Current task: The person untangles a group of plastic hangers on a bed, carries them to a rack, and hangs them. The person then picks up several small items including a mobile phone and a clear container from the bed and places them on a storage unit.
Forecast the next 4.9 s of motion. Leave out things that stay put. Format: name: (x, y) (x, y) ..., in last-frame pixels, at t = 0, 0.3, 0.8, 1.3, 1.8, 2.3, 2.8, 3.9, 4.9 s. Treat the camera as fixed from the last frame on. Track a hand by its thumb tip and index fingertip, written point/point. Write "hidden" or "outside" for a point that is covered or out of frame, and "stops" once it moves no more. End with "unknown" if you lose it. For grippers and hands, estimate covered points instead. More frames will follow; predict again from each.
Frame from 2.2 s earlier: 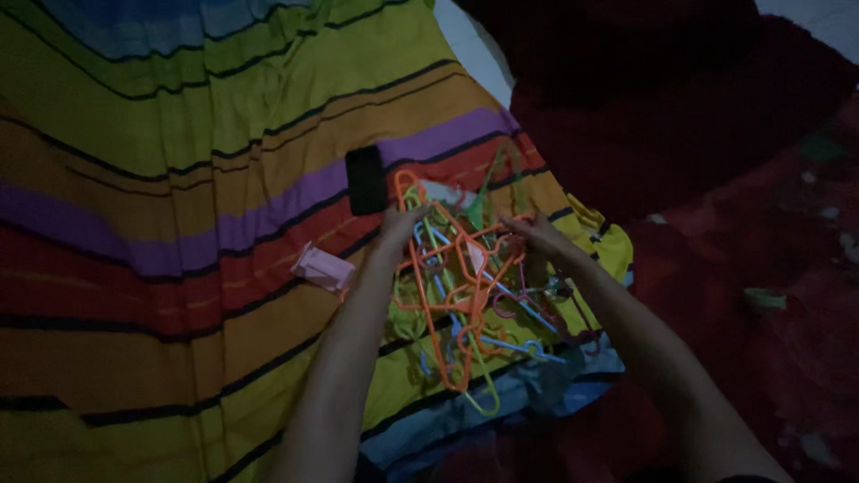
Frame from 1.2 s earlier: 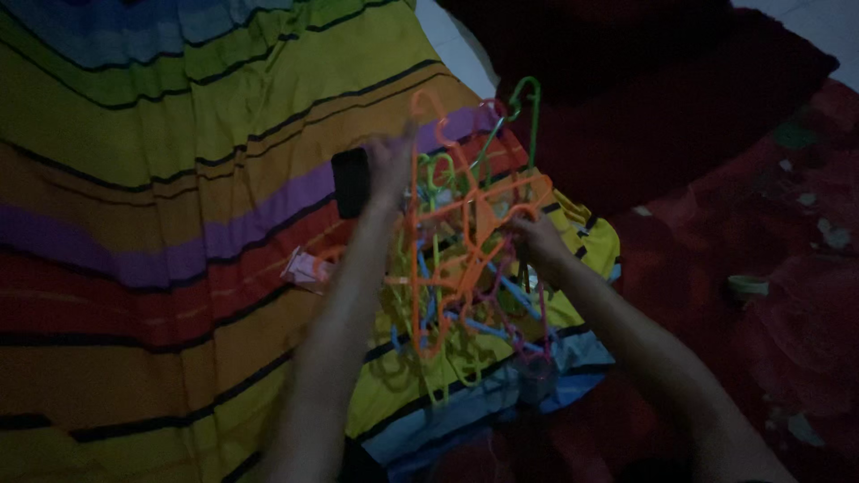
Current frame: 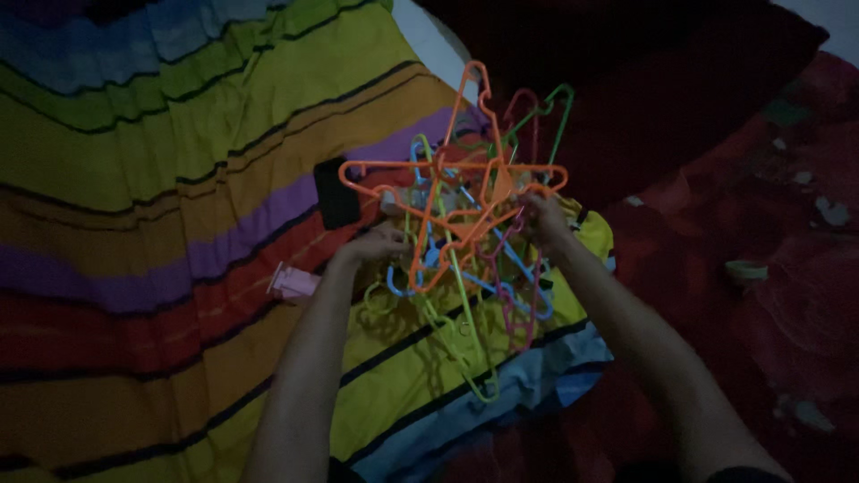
lime green plastic hanger: (443, 268) (444, 272) (313, 261) (301, 223) (442, 194) (440, 231) (431, 242) (462, 252) (427, 222)
lime green plastic hanger: (429, 315) (441, 318) (343, 295) (308, 311) (442, 253) (434, 265) (467, 252) (477, 271) (435, 232)
orange plastic hanger: (470, 177) (461, 184) (512, 133) (472, 179) (426, 201) (422, 206) (431, 215) stops
orange plastic hanger: (456, 199) (442, 200) (491, 159) (469, 202) (430, 218) (449, 230) (438, 255) (415, 265) (415, 265)
dark green plastic hanger: (530, 150) (511, 158) (579, 124) (525, 146) (492, 132) (504, 148) (491, 132) (465, 183) (465, 183)
blue plastic hanger: (463, 248) (458, 252) (442, 212) (440, 245) (413, 264) (397, 312) stops
pink plastic hanger: (517, 282) (518, 286) (532, 252) (528, 271) (492, 285) (490, 289) (505, 288) (478, 300) (478, 300)
red plastic hanger: (521, 137) (502, 147) (578, 106) (522, 142) (478, 142) hidden hidden hidden hidden
left hand: (409, 248)/(404, 251) (403, 259)/(406, 261) (334, 262)/(328, 264) (292, 243)/(288, 235) (440, 191)/(402, 159) (378, 236)/(351, 238) (397, 237)/(381, 239) (405, 223)/(399, 223) (373, 166)/(378, 170)
right hand: (524, 196)/(524, 194) (512, 201)/(512, 207) (565, 169)/(564, 168) (528, 191)/(532, 192) (490, 188)/(492, 196) (487, 213)/(502, 210) (477, 220)/(514, 185) (487, 207)/(504, 204) (483, 197)/(500, 213)

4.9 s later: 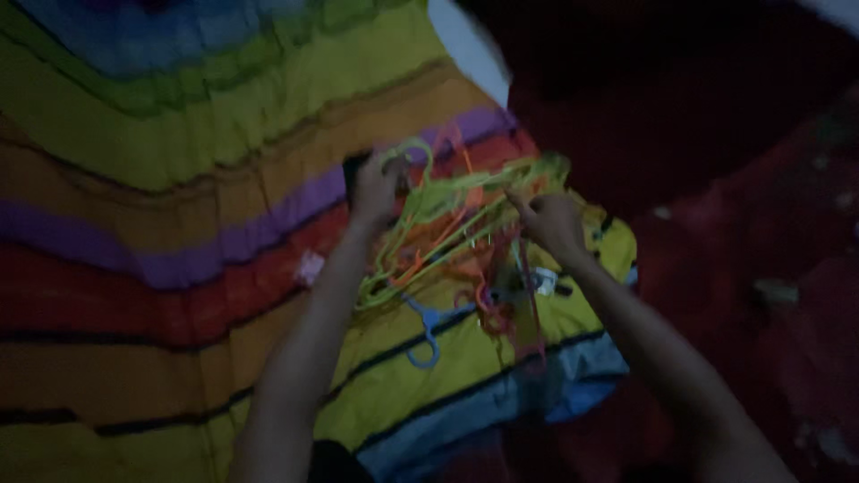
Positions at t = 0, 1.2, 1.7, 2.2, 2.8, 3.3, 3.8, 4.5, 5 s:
lime green plastic hanger: (450, 215) (418, 173) (421, 144) (444, 136) (423, 145) (416, 147) (378, 140) (399, 140) (404, 144)
lime green plastic hanger: (456, 225) (482, 179) (455, 144) (466, 148) (442, 151) (427, 153) (391, 139) (410, 139) (415, 146)
orange plastic hanger: (463, 208) (463, 208) (463, 208) (463, 208) (463, 208) (463, 208) (466, 196) (510, 159) (485, 175)
left hand: (401, 152)/(406, 157) (355, 171)/(366, 178) (430, 149)/(443, 147) (431, 151)/(427, 150) (408, 159)/(417, 159) (402, 154)/(408, 145) (356, 131)/(374, 130) (371, 136)/(385, 128) (377, 138)/(388, 137)
right hand: (510, 195)/(526, 213) (529, 172)/(526, 168) (458, 142)/(450, 147) (464, 155)/(451, 157) (471, 178)/(461, 194) (458, 181)/(448, 192) (505, 233)/(486, 217) (586, 102)/(576, 96) (520, 176)/(516, 171)

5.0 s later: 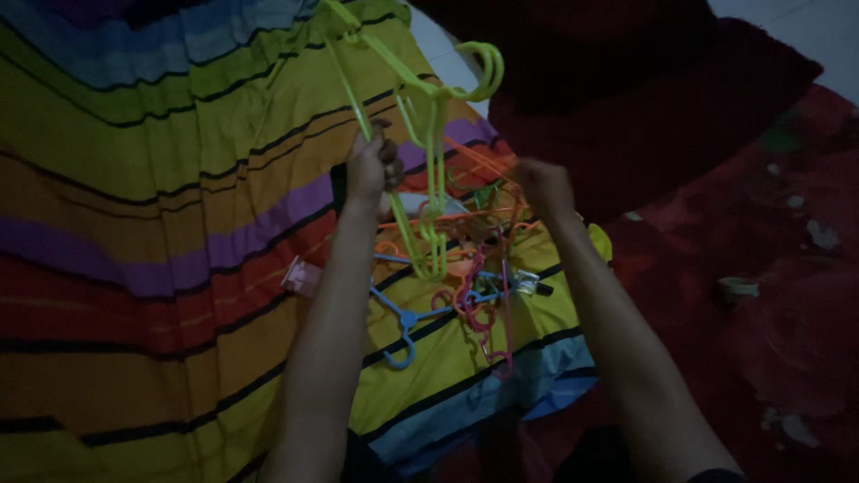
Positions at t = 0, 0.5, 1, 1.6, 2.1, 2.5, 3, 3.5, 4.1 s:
lime green plastic hanger: (403, 134) (409, 136) (410, 140) (417, 146) (436, 142) (426, 143) (411, 159) (404, 166) (379, 144)
lime green plastic hanger: (413, 137) (419, 140) (421, 143) (427, 151) (446, 142) (438, 140) (424, 156) (415, 163) (390, 142)
orange plastic hanger: (483, 168) (510, 187) (551, 143) (432, 169) (422, 159) (418, 153) (423, 153) (420, 157) (407, 145)
left hand: (375, 127)/(386, 127) (379, 127)/(391, 127) (382, 131)/(394, 128) (385, 141)/(395, 143) (412, 151)/(411, 143) (412, 143)/(415, 164) (390, 142)/(396, 145) (380, 142)/(387, 154) (350, 137)/(366, 141)
right hand: (516, 169)/(512, 164) (476, 224)/(474, 219) (564, 135)/(559, 140) (508, 115)/(496, 129) (511, 118)/(505, 113) (515, 119)/(504, 116) (512, 131)/(499, 144) (502, 135)/(480, 148) (521, 166)/(530, 165)

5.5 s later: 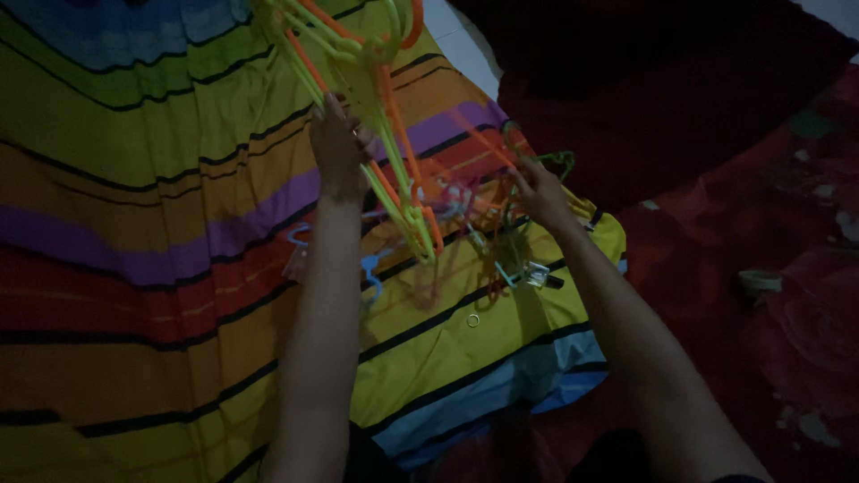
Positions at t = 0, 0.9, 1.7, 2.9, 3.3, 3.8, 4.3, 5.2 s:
lime green plastic hanger: (352, 114) (325, 104) (334, 102) (309, 134) (313, 135) (341, 149) (435, 184) (351, 112)
lime green plastic hanger: (365, 114) (336, 104) (345, 102) (401, 105) (398, 105) (430, 125) (463, 179) (391, 110)
orange plastic hanger: (378, 110) (350, 104) (358, 107) (421, 111) (416, 106) (441, 123) (478, 187) (417, 119)
orange plastic hanger: (476, 168) (471, 85) (507, 78) (476, 89) (471, 88) (485, 79) (507, 222) (481, 216)
pink plastic hanger: (436, 221) (432, 170) (418, 230) stops
left hand: (324, 94)/(344, 99) (301, 89)/(319, 83) (326, 94)/(338, 90) (355, 83)/(366, 101) (356, 82)/(359, 95) (389, 95)/(392, 108) (435, 161)/(437, 160) (327, 89)/(346, 114)
right hand: (513, 173)/(511, 165) (536, 147)/(532, 165) (542, 134)/(536, 157) (515, 141)/(513, 157) (492, 162)/(503, 136) (477, 163)/(481, 163) (516, 114)/(568, 49) (511, 199)/(508, 178)

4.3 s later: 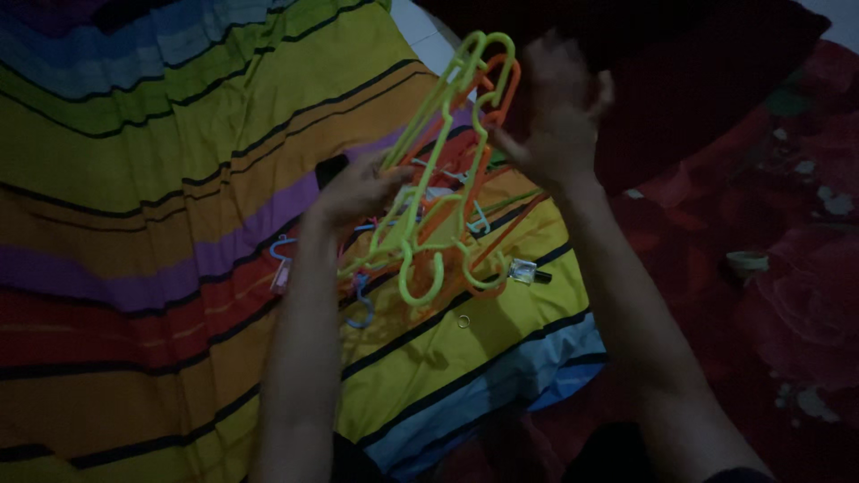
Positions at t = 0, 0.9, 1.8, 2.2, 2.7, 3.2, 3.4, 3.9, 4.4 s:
lime green plastic hanger: (416, 195) (327, 130) (431, 117) (390, 110) (391, 117) (380, 118) (396, 120) (414, 129) (348, 153)
lime green plastic hanger: (443, 188) (368, 125) (444, 117) (403, 107) (403, 115) (393, 116) (408, 117) (424, 126) (356, 150)
orange plastic hanger: (459, 195) (394, 133) (432, 103) (384, 96) (367, 124) (409, 128) (418, 126) (421, 118) (362, 142)
orange plastic hanger: (490, 228) (464, 224) (465, 111) (458, 92) (465, 86) (466, 99) (448, 113) (433, 117) (370, 142)
left hand: (413, 172)/(416, 171) (302, 109)/(323, 133) (395, 110)/(406, 120) (346, 103)/(361, 124) (350, 104)/(361, 123) (333, 103)/(355, 126) (352, 113)/(368, 132) (392, 117)/(386, 119) (352, 132)/(355, 132)
right hand: (489, 121)/(532, 54) (492, 204)/(489, 185) (456, 172)/(481, 134) (488, 150)/(476, 163) (485, 145)/(486, 167) (496, 138)/(474, 147) (469, 149)/(447, 149) (439, 152)/(450, 175) (515, 157)/(520, 152)

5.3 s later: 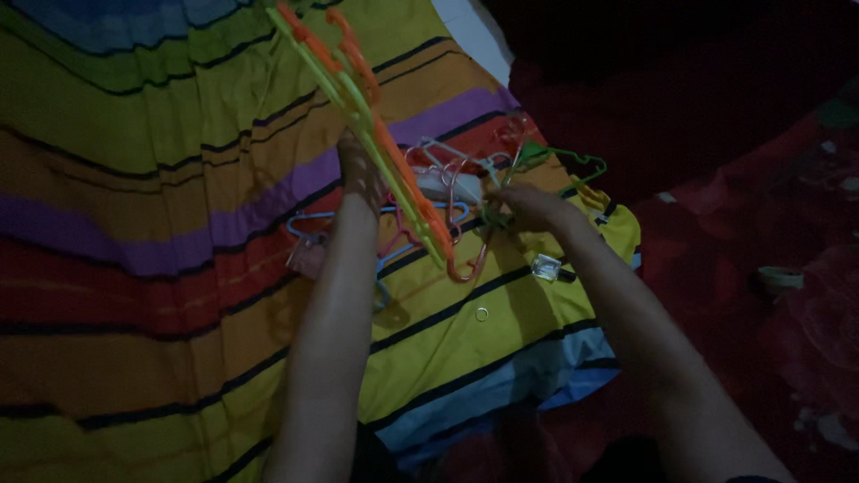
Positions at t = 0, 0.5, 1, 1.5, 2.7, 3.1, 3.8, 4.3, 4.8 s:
lime green plastic hanger: (356, 127) (364, 127) (367, 119) (394, 127) (386, 105) (348, 98) (333, 91) (334, 102) (333, 101)
lime green plastic hanger: (366, 127) (373, 127) (376, 119) (405, 127) (396, 104) (358, 96) (343, 89) (345, 101) (344, 100)
orange plastic hanger: (376, 123) (383, 123) (386, 115) (411, 115) (404, 103) (367, 95) (356, 92) (358, 100) (355, 102)
orange plastic hanger: (384, 123) (389, 123) (393, 115) (419, 117) (412, 105) (375, 95) (364, 94) (364, 101) (362, 105)
dark green plastic hanger: (544, 168) (581, 175) (536, 133) (458, 61) (384, 106) (333, 86) (355, 109) (364, 114) (365, 107)
pink plastic hanger: (392, 231) (392, 231) (392, 231) (392, 231) (392, 231) (392, 231) (388, 247) (488, 266) (494, 251)
red plastic hanger: (476, 208) (480, 198) (508, 160) (496, 166) stops
small pale mint hanger: (463, 168) (483, 143) (519, 128) (510, 137) stops
left hand: (362, 115)/(369, 115) (365, 115)/(374, 115) (366, 113)/(377, 113) (385, 117)/(398, 120) (368, 102)/(382, 109) (337, 113)/(356, 136) (321, 108)/(335, 128) (320, 106)/(338, 132) (323, 117)/(339, 138)
right hand: (505, 234)/(480, 198) (499, 187)/(510, 171) (584, 87)/(577, 132) (481, 177)/(486, 169) (415, 152)/(428, 130) (435, 171)/(431, 164) (453, 245)/(438, 225) (517, 218)/(513, 212) (535, 175)/(545, 160)

